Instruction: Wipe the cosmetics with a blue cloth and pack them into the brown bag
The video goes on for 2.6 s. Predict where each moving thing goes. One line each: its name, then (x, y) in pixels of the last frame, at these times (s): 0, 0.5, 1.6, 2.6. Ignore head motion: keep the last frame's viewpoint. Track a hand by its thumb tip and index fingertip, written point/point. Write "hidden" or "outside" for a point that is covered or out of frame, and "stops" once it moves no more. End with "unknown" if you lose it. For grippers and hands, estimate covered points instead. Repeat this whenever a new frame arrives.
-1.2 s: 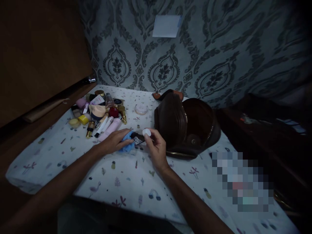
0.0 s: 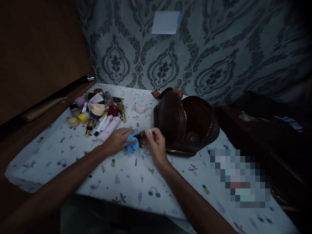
blue cloth: (132, 143) (134, 138) (126, 134) (134, 138)
left hand: (135, 142)/(137, 133) (134, 139)/(135, 128) (132, 131)/(134, 129) (136, 144)/(139, 125)
right hand: (146, 130)/(146, 133) (139, 134)/(140, 133) (132, 142)/(135, 133) (145, 130)/(141, 128)

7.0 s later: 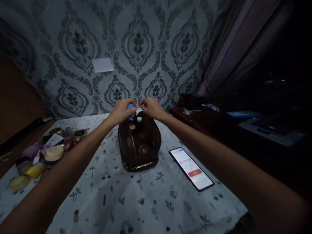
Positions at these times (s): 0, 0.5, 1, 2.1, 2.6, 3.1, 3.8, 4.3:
blue cloth: (131, 109) (96, 160) hidden (91, 151) (95, 149) (85, 163) (89, 156) (86, 156)
round pink compact: hidden (94, 137) (101, 134) (92, 151) (93, 155) (80, 166) (76, 167) (70, 172)
left hand: (134, 110)/(135, 110) (96, 158)/(100, 155) (105, 130)/(104, 126) (96, 146)/(98, 144) (98, 143)/(100, 144) (85, 148)/(91, 152) (94, 156)/(98, 147) (91, 151)/(94, 152)
right hand: (142, 107)/(140, 107) (106, 161)/(103, 164) (102, 160)/(99, 156) (105, 157)/(111, 146) (102, 160)/(108, 146) (92, 172)/(98, 153) (91, 171)/(98, 153) (90, 178)/(94, 154)

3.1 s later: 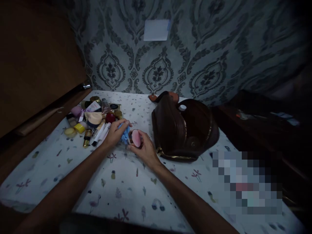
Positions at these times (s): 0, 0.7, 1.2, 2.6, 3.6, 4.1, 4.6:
blue cloth: (126, 136) (130, 131) (127, 130) (129, 139) (129, 132) stops
round pink compact: (136, 138) (134, 139) (130, 141) (142, 136) stops
left hand: (129, 122)/(131, 128) (136, 132)/(139, 124) (133, 127)/(133, 128) (134, 128)/(133, 131) (137, 131)/(135, 125) (140, 144)/(136, 123) (136, 132)/(134, 124)
right hand: (128, 146)/(134, 130) (130, 145)/(135, 130) (127, 151)/(132, 130) (139, 136)/(144, 126) (143, 133)/(143, 129) (141, 135)/(141, 133) (142, 133)/(144, 135)

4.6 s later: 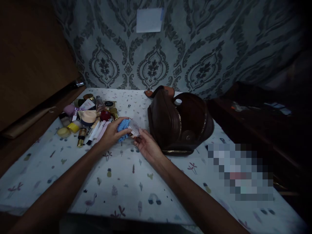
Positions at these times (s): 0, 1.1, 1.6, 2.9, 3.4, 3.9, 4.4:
blue cloth: (124, 129) (125, 127) (123, 125) (130, 132) stops
left hand: (131, 128)/(129, 120) (132, 129)/(129, 122) (133, 133)/(131, 119) (130, 131)/(134, 128) (135, 137)/(137, 119) (137, 136)/(134, 121) (137, 135)/(137, 121)
right hand: (137, 129)/(140, 131) (137, 128)/(134, 130) (138, 128)/(134, 133) (148, 123)/(138, 127) (143, 124)/(134, 127) (144, 127)/(136, 128) (145, 124)/(133, 128)

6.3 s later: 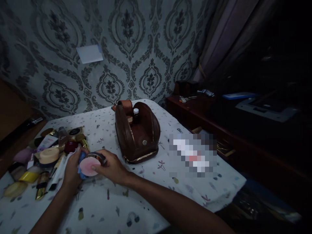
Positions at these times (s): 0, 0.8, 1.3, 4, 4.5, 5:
blue cloth: (82, 165) (85, 173) (86, 173) hidden (113, 153) (114, 152)
round pink compact: (91, 165) (95, 160) (94, 160) (115, 146) (124, 123) (131, 124)
left hand: (85, 149)/(87, 155) (87, 146)/(94, 151) (87, 149)/(91, 154) unknown
right hand: (90, 168)/(91, 156) (88, 175)/(95, 147) (87, 173)/(93, 152) (111, 163)/(108, 136) (121, 127)/(122, 117) (127, 132)/(129, 122)

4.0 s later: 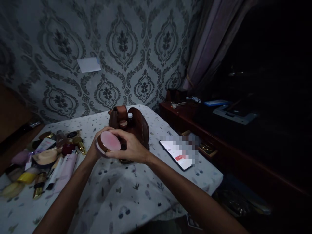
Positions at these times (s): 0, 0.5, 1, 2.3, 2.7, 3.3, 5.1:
round pink compact: (109, 142) (117, 125) (125, 127) hidden (130, 135) stops
clear cosmetic bottle: (61, 138) (61, 138) (61, 138) (61, 138) (61, 138) hidden (80, 133)
right hand: (105, 156)/(104, 135) (114, 128)/(116, 120) (121, 134)/(124, 125) (106, 144)/(98, 145) (94, 161)/(87, 160) (95, 159)/(90, 159) (95, 162)/(89, 161)

